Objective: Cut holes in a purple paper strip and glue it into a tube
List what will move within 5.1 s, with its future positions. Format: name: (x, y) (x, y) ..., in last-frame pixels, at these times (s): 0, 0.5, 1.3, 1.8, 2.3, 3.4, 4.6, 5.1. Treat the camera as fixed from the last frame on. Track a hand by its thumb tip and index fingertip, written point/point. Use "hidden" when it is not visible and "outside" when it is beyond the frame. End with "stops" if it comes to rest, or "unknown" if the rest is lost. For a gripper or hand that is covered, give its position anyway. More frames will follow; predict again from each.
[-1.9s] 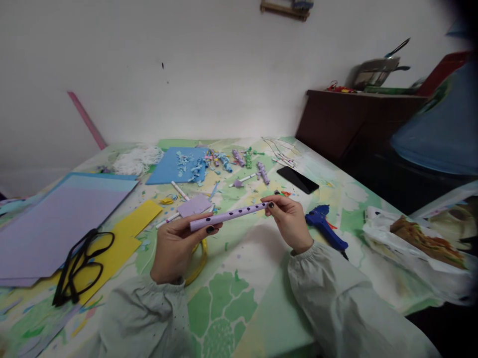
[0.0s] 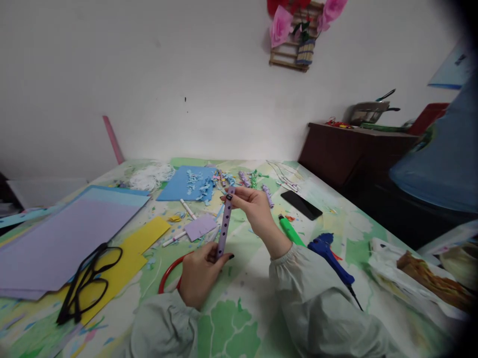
large purple paper sheet: (67, 239) (67, 239) (67, 239) (67, 239) (67, 239) (67, 239) hidden (51, 235)
left hand: (231, 253)/(226, 253) (231, 254)/(228, 257) (233, 255)/(233, 257) (236, 258)/(235, 259) (230, 249)/(227, 246) (253, 290)/(253, 294) unknown
right hand: (228, 195)/(226, 190) (230, 195)/(225, 193) (239, 183)/(230, 190) (227, 196)/(226, 197) (248, 192)/(239, 187) (249, 294)/(256, 280) (330, 264)/(337, 264) (338, 257)/(335, 249)

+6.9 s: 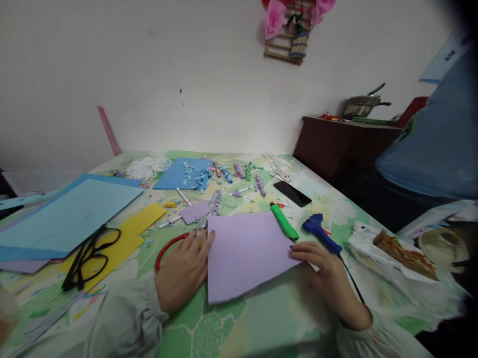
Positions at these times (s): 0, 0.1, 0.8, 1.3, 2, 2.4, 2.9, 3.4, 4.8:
large purple paper sheet: (250, 253) (252, 269) (236, 272) (230, 235) (229, 236) (229, 237) (230, 236) (229, 237) (230, 233)
scissors with red and yellow handles: (185, 237) (189, 235) (176, 220) stops
left hand: (203, 258)/(213, 235) (203, 254)/(211, 234) (201, 259)/(201, 243) (211, 267)/(213, 271) (214, 270)/(219, 274) (214, 268)/(212, 275) (212, 264)/(207, 272) (216, 270)/(215, 272) (215, 261)/(216, 261)
right hand: (300, 257)/(288, 257) (309, 262)/(297, 260) (289, 282)/(273, 272) (273, 255)/(261, 251) (265, 260)/(259, 262) (262, 260)/(256, 262) (260, 256)/(261, 260) (256, 263)/(252, 265) (241, 260)/(239, 264)

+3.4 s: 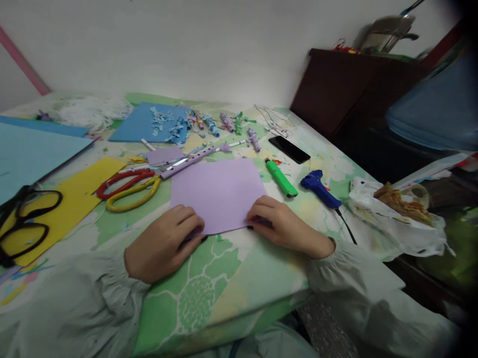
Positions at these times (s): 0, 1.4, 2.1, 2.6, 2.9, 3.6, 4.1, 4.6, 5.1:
left hand: (203, 232)/(203, 234) (201, 223)/(203, 222) (205, 217)/(207, 223) (203, 142)/(202, 134) (175, 114)/(177, 108) (217, 228)/(223, 226) (214, 259)/(210, 272) (208, 271)/(204, 278) (175, 198)/(173, 197)
right hand: (251, 222)/(247, 224) (234, 220)/(232, 224) (209, 234)/(210, 230) unknown

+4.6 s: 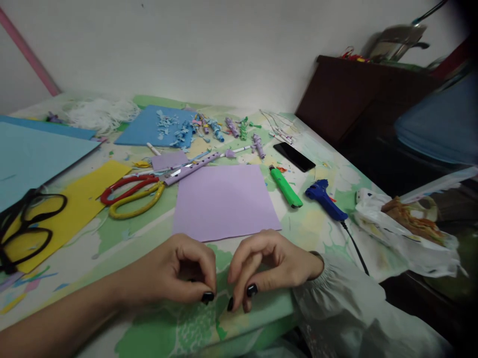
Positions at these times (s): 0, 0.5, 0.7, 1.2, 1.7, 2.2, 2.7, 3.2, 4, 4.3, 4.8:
left hand: (210, 290)/(205, 297) (178, 208)/(176, 207) (211, 235)/(212, 229) (211, 231)/(211, 237) (206, 230)/(204, 238) (196, 230)/(189, 239) (187, 233)/(176, 241) (179, 233)/(169, 242) (174, 232)/(165, 240) (173, 232)/(160, 235) (175, 233)/(155, 236)
right hand: (251, 287)/(233, 280) (240, 230)/(236, 232) (239, 226)/(236, 231) (232, 226)/(229, 230) (241, 224)/(240, 228) (246, 222)/(246, 227) (252, 221)/(255, 226) (261, 220)/(264, 222) (268, 221)/(272, 223) (269, 221)/(276, 223) (277, 218)/(278, 218)

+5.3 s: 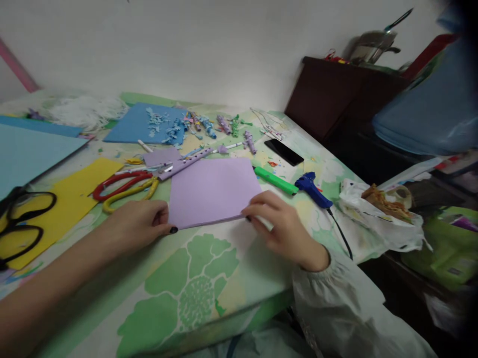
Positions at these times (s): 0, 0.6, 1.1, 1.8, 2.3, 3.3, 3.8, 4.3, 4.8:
left hand: (171, 222)/(160, 228) (190, 244)/(205, 229) (204, 248)/(208, 233) (204, 246)/(212, 228) (204, 247)/(213, 226) (207, 246)/(214, 226) (186, 249)/(199, 234) (146, 253)/(177, 236) (142, 246)/(161, 237)
right hand: (256, 216)/(244, 213) (211, 271)/(205, 227) (222, 266)/(213, 233) (217, 272)/(217, 224) (238, 255)/(237, 218) (219, 262)/(218, 223) (234, 252)/(230, 220) (260, 241)/(252, 218) (272, 230)/(263, 216)

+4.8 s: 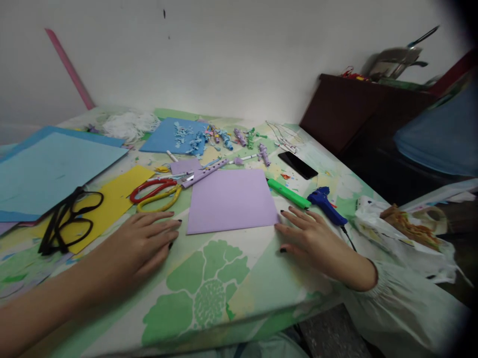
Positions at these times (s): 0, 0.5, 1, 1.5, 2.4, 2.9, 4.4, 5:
left hand: (168, 244)/(183, 238) (214, 232)/(208, 233) (218, 232)/(206, 241) (218, 234)/(205, 245) (196, 236)/(179, 249) (193, 236)/(177, 249) (217, 233)/(205, 241) (227, 230)/(213, 239)
right hand: (284, 242)/(274, 227) (223, 232)/(222, 233) (229, 232)/(230, 228) (234, 231)/(239, 228) (258, 223)/(258, 223) (276, 226)/(285, 225) (242, 231)/(247, 228) (225, 229)/(226, 228)

